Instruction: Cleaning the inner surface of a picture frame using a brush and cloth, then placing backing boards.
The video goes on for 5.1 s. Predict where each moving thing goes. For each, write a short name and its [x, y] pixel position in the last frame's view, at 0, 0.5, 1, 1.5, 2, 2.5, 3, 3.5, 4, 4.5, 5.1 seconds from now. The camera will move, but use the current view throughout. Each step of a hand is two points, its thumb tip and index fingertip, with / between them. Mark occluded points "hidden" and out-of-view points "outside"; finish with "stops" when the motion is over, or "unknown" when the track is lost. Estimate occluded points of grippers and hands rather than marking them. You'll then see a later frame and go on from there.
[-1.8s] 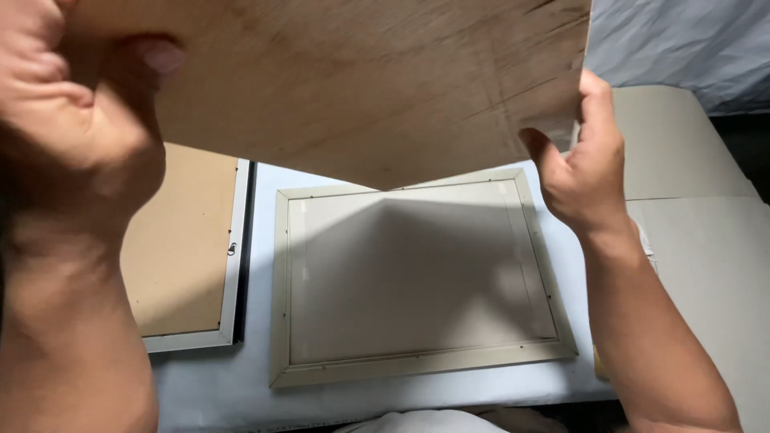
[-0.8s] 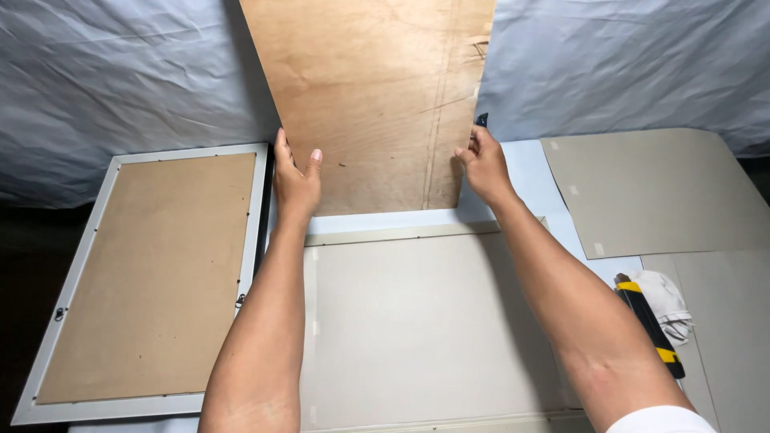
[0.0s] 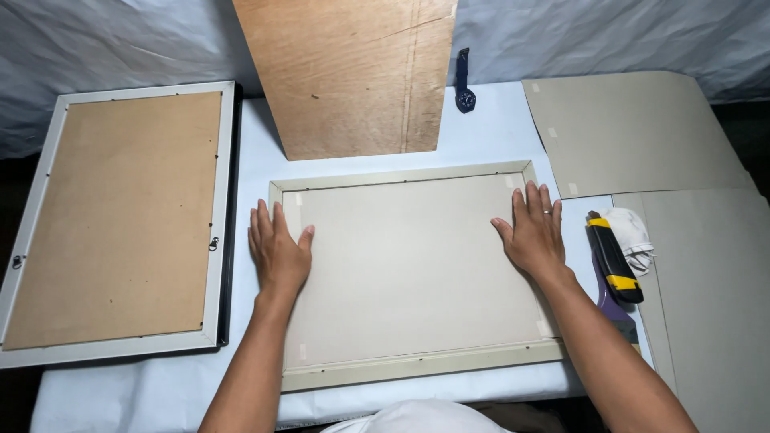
taped gray cardboard sheet: [411, 267] [411, 267] [414, 263] [415, 265] [408, 231] [414, 177] [417, 139] [434, 136] [481, 212] [690, 108] [629, 126]
left hand: [312, 226]/[277, 204] [295, 217]/[266, 213] [287, 210]/[266, 189] [292, 202]/[287, 204] [217, 177]/[195, 179] [286, 264]/[251, 250] [424, 354]/[427, 334] [301, 208]/[218, 179] [357, 248]/[346, 242] [287, 267]/[261, 240] [280, 277]/[264, 247]
right hand: [492, 214]/[518, 191] [494, 209]/[522, 189] [493, 212]/[522, 189] [495, 210]/[524, 189] [610, 159]/[617, 145] [578, 167]/[579, 152] [599, 146]/[608, 133] [635, 145]/[643, 123] [523, 290]/[522, 302] [753, 168]/[741, 160] [675, 181]/[673, 179]

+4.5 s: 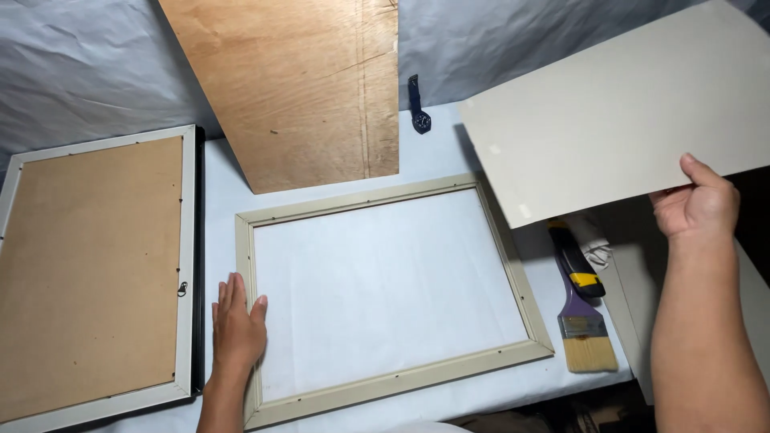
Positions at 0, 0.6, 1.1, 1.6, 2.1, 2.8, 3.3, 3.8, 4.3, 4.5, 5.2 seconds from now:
taped gray cardboard sheet: [626, 114] [578, 132] [592, 135] stops
purple-handled paintbrush: [579, 315] [579, 315] [579, 315] [581, 311] [583, 352] [474, 199] [504, 226] [525, 271] [354, 367] [478, 222] [269, 236]
left hand: [261, 302]/[232, 276] [255, 313]/[236, 283] [256, 313]/[237, 282] [257, 313]/[237, 282] [257, 314]/[239, 283] [259, 312]/[247, 281] [256, 313]/[245, 282] [254, 318]/[241, 285] [252, 312]/[238, 284] [251, 313]/[239, 284] [244, 311]/[238, 283]
right hand: [689, 165]/[679, 157] [628, 179]/[626, 177] [624, 222]/[623, 218] [562, 319]/[614, 299] [602, 344]/[574, 308] [461, 199]/[461, 183] [508, 235]/[499, 223] [532, 285]/[515, 268] [359, 378]/[350, 358] [468, 225]/[471, 209] [266, 238]/[257, 225]

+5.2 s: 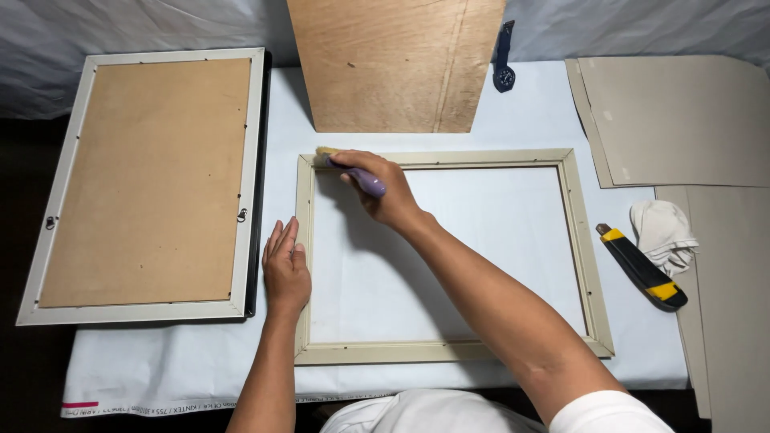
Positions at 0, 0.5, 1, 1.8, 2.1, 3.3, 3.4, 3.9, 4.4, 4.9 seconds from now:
purple-handled paintbrush: [353, 173] [367, 330] [355, 184] [589, 174] [613, 324] [497, 172] [483, 187] [485, 231] [439, 316] [398, 190]
right hand: [338, 178]/[332, 162] [363, 345]/[345, 332] [353, 190]/[350, 174] [580, 167]/[587, 178] [596, 310]/[601, 330] [484, 170]/[492, 168] [473, 182]/[479, 188] [466, 226]/[478, 249] [432, 304]/[442, 317] [380, 195]/[387, 186]

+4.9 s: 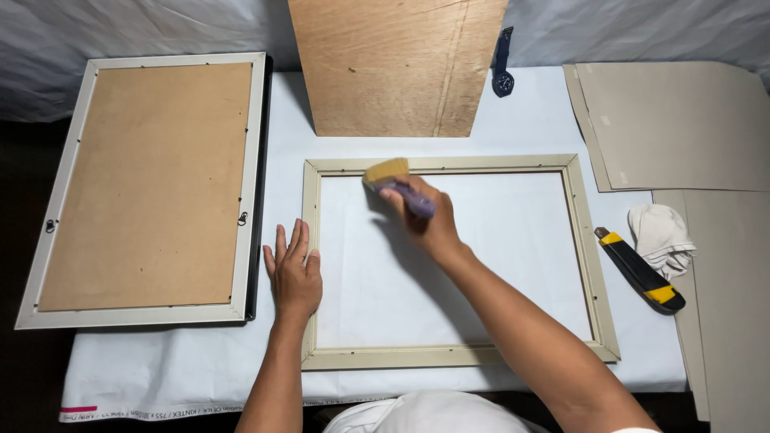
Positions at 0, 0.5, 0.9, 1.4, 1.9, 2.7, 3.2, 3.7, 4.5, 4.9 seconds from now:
purple-handled paintbrush: [401, 190] [377, 213] [353, 269] [352, 191] [274, 321] [355, 342] [642, 317] [411, 322] [430, 326] [573, 307]
left hand: [313, 252]/[305, 221] [310, 251]/[304, 223] [293, 251]/[288, 221] [329, 335]/[290, 303] [329, 357]/[268, 344] [348, 368]/[305, 332] [354, 369]/[305, 339] stops
right hand: [383, 195]/[390, 186] [364, 209]/[375, 226] [339, 275]/[334, 267] [340, 199]/[340, 181] [283, 335]/[277, 333] [351, 345]/[350, 339] [622, 311]/[622, 307] [412, 327]/[406, 317] [428, 330]/[421, 321] [555, 315]/[550, 312]

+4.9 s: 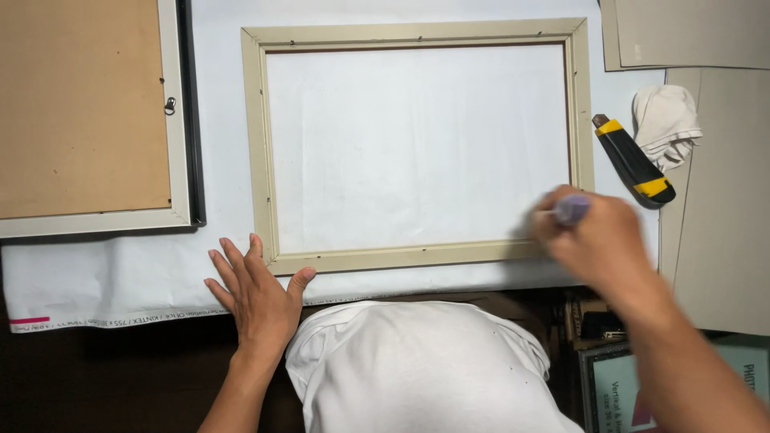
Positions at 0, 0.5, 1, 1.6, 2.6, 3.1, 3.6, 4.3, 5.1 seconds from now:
purple-handled paintbrush: [563, 214] [541, 223] [337, 204] [517, 151] [329, 147] [609, 131] [349, 140] [301, 92] [611, 161]
left hand: [313, 269]/[253, 240] [310, 271]/[252, 240] [270, 184]/[249, 145] [266, 179]/[264, 156] [263, 175]/[255, 145] [259, 163]/[251, 158] [265, 182]/[253, 114] [250, 163]/[249, 101] [249, 170]/[245, 100]
right hand: [540, 223]/[535, 217] [529, 230]/[520, 220] [334, 214]/[328, 193] [501, 161]/[496, 147] [329, 153]/[321, 134] [601, 138]/[590, 131] [352, 148]/[343, 129] [301, 103]/[293, 83] [611, 154]/[613, 165]

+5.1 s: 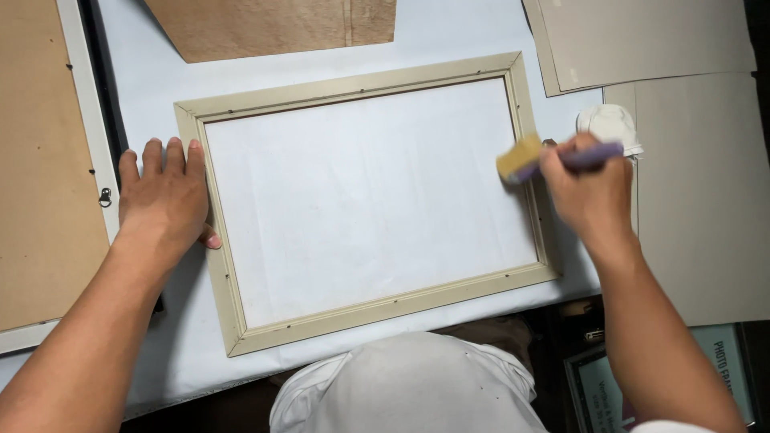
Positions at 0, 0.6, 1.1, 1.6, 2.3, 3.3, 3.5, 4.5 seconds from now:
purple-handled paintbrush: [553, 160] [499, 74] [529, 249] [433, 229] [350, 231] [501, 48] [571, 36] [340, 126]
left hand: [202, 216]/[188, 148] [201, 207]/[191, 147] [222, 241]/[198, 149] [222, 241]/[193, 146] [227, 241]/[193, 138] [214, 236]/[176, 131] [213, 232]/[174, 130] [225, 231]/[183, 125]
right hand: [552, 154]/[556, 164] [491, 66]/[494, 61] [504, 237]/[517, 255] [416, 221]/[436, 233] [333, 227]/[355, 233] [497, 58]/[494, 38] [561, 39]/[561, 20] [327, 135]/[321, 96]

